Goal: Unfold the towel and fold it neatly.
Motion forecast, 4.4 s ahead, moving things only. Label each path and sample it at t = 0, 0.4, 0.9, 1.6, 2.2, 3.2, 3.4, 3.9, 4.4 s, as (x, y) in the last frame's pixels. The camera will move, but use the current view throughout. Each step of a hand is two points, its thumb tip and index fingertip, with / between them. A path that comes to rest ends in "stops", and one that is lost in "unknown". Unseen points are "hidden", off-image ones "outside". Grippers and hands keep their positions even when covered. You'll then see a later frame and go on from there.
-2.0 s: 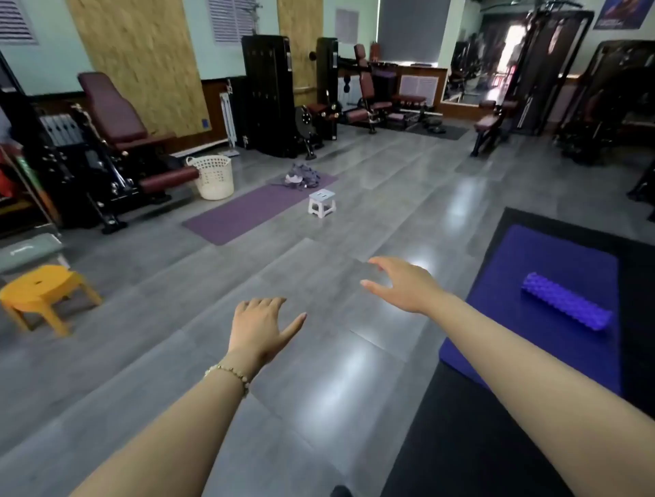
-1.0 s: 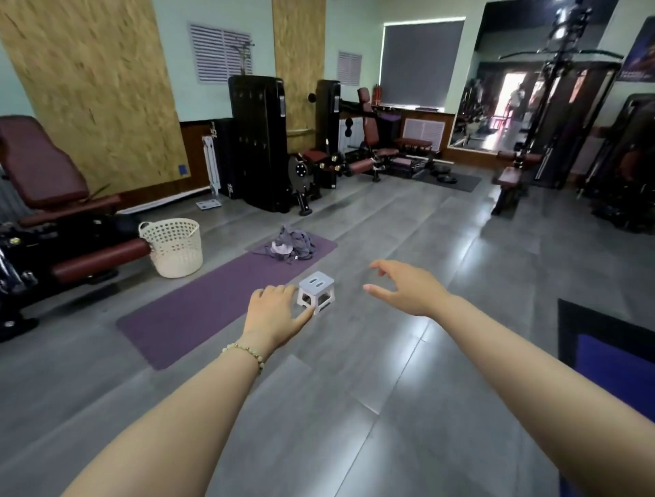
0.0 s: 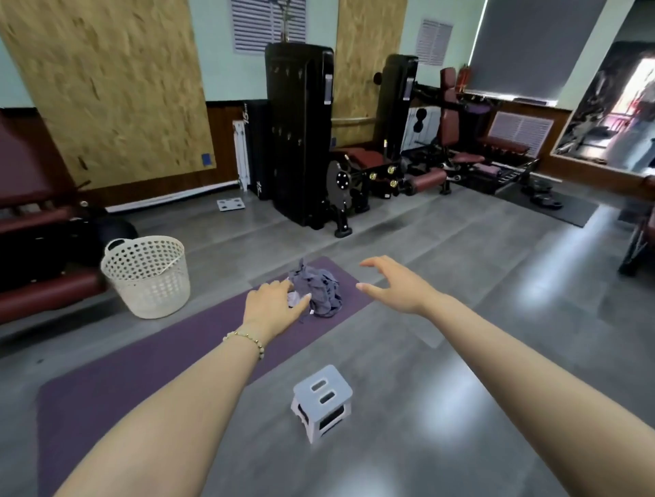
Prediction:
dark gray towel with white CHARS logo: (319, 288) (319, 288) (319, 288) (319, 288) (306, 285) (264, 273) (261, 274) (243, 289) (243, 290)
left hand: (309, 296)/(292, 291) (308, 230)/(296, 231) (283, 192)/(275, 195) (283, 219)/(276, 218) (296, 267)/(297, 273) (261, 249)/(262, 248) (248, 248)/(248, 248) (207, 259)/(207, 259) (233, 256)/(236, 260)
right hand: (358, 284)/(360, 262) (346, 221)/(346, 211) (306, 193)/(305, 188) (303, 222)/(306, 217) (304, 270)/(306, 271) (259, 250)/(256, 257) (251, 251)/(251, 257) (252, 262)/(252, 267) (249, 269)/(249, 272)

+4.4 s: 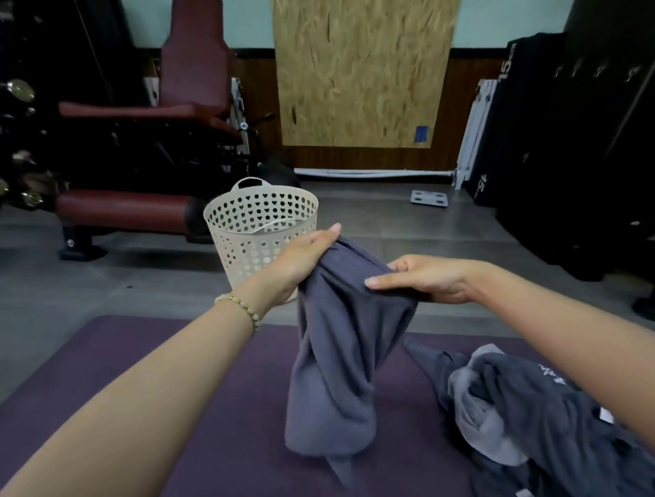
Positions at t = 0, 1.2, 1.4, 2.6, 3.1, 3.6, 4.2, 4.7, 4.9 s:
dark gray towel with white CHARS logo: (341, 343) (348, 375) (342, 370) (330, 414) (327, 416) (340, 425) (342, 446) stops
left hand: (339, 225)/(348, 246) (304, 285)/(299, 313) (298, 314)/(297, 332) (332, 320)/(323, 309) (369, 436)/(361, 415) (374, 470)/(371, 448) (339, 433)/(331, 417) (211, 376)/(206, 373) (224, 395)/(219, 398)
right hand: (366, 288)/(364, 300) (403, 344)/(407, 358) (401, 328)/(394, 342) (395, 324)/(398, 322) (406, 445)/(417, 448) (459, 492)/outside (443, 478)/(455, 452) (303, 391)/(319, 364) (284, 399)/(300, 379)

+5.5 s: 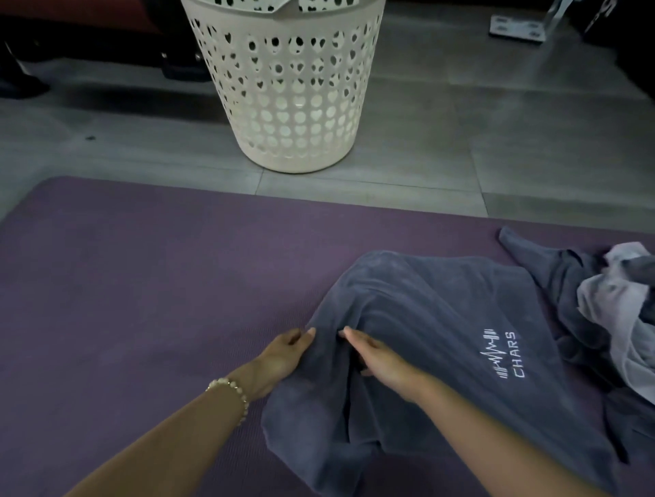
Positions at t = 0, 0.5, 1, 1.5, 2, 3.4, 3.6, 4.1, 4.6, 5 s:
dark gray towel with white CHARS logo: (420, 348) (425, 352) (440, 357) (422, 373) (403, 382) (335, 386) (329, 382) (236, 356) (217, 323) (217, 323)
left hand: (315, 327)/(320, 345) (341, 373)/(328, 382) (312, 339)/(289, 306) (322, 321)/(311, 330) (301, 324)/(295, 336) (173, 363)/(157, 343) (166, 367)/(151, 339) (89, 317)/(61, 347) (63, 367)/(67, 387) (86, 371)/(82, 369)
right hand: (344, 325)/(331, 330) (373, 319)/(361, 332) (356, 364)/(366, 351) (355, 332)/(364, 348) (348, 346)/(355, 341) (278, 330)/(282, 337) (251, 332)/(270, 328) (207, 242)/(207, 246) (170, 320)/(174, 297) (152, 385)/(170, 350)

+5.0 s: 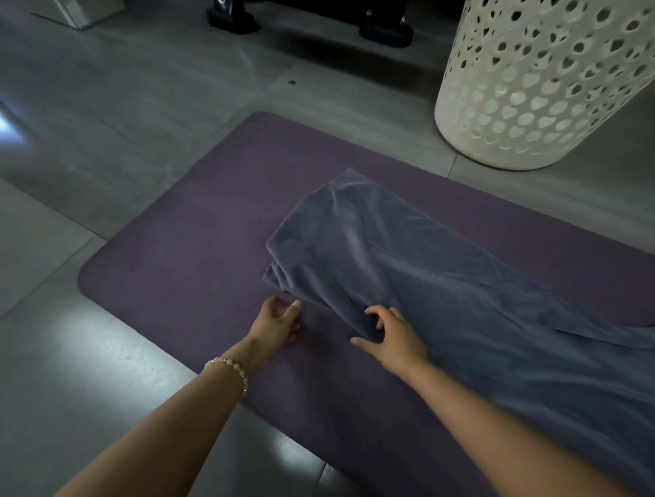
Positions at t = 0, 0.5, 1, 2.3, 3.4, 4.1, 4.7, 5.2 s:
dark gray towel with white CHARS logo: (450, 313) (429, 288) (517, 324) outside (651, 409) outside (646, 387) (634, 397)
left hand: (298, 301)/(283, 296) (282, 281)/(267, 274) (352, 231)/(350, 243) outside outside outside (537, 263)/(565, 285) outside/(652, 388)
right hand: (351, 337)/(365, 309) (369, 313)/(368, 317) (451, 322)/(449, 328) outside outside outside outside outside

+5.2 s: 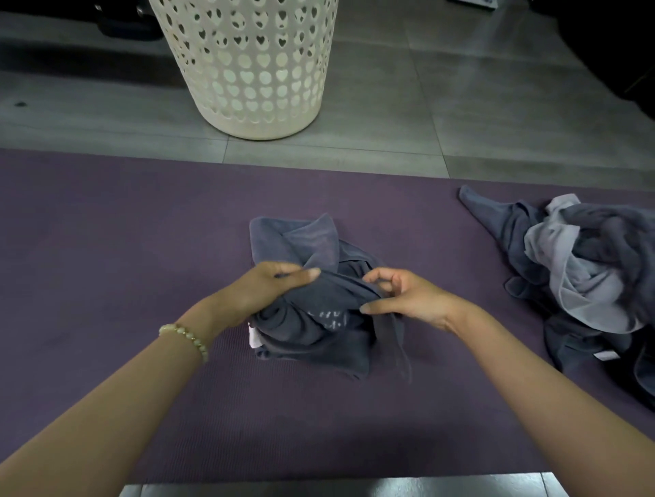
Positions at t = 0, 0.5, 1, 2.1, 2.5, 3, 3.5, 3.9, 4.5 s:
dark gray towel with white CHARS logo: (322, 297) (322, 295) (314, 300) (324, 295) (318, 284) (315, 290) (324, 292) (333, 249) hidden
left hand: (321, 272)/(326, 286) (297, 262)/(294, 268) (286, 260)/(280, 257) (345, 257)/(342, 251) (315, 223)/(319, 228) (320, 231)/(338, 234) (340, 232)/(362, 235) outside/(226, 95) unknown
right hand: (359, 311)/(358, 292) (366, 265)/(365, 276) (318, 241)/(320, 240) (362, 234)/(359, 238) (353, 240)/(351, 243) (354, 232)/(352, 241) (349, 227)/(366, 221) (515, 170)/(526, 132) unknown

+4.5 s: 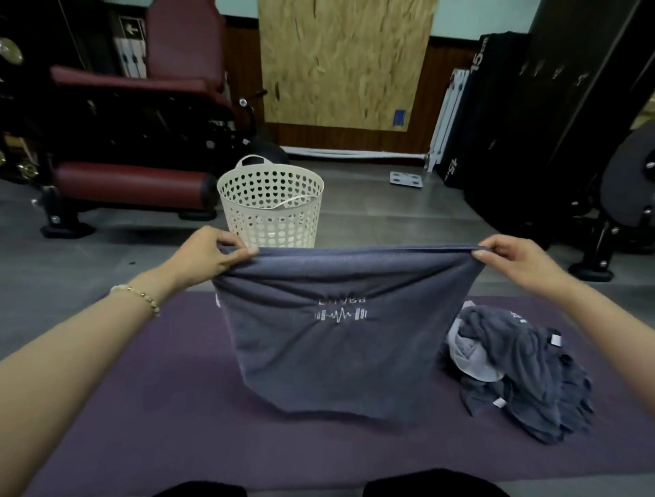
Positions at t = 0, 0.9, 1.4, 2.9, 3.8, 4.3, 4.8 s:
dark gray towel with white CHARS logo: (341, 326) (327, 263) (322, 368) (320, 393) (317, 386) (317, 398) (319, 404)
left hand: (258, 248)/(247, 262) (236, 208)/(239, 214) (259, 350)/(255, 362) (256, 335)/(258, 338) (269, 374)/(264, 376) (252, 383)/(245, 390) (252, 377)/(247, 380)
right hand: (468, 256)/(471, 257) (435, 217)/(429, 223) (389, 359)/(386, 364) (383, 345)/(387, 341) (355, 387)/(367, 389) (368, 389)/(375, 391) (377, 383)/(385, 383)

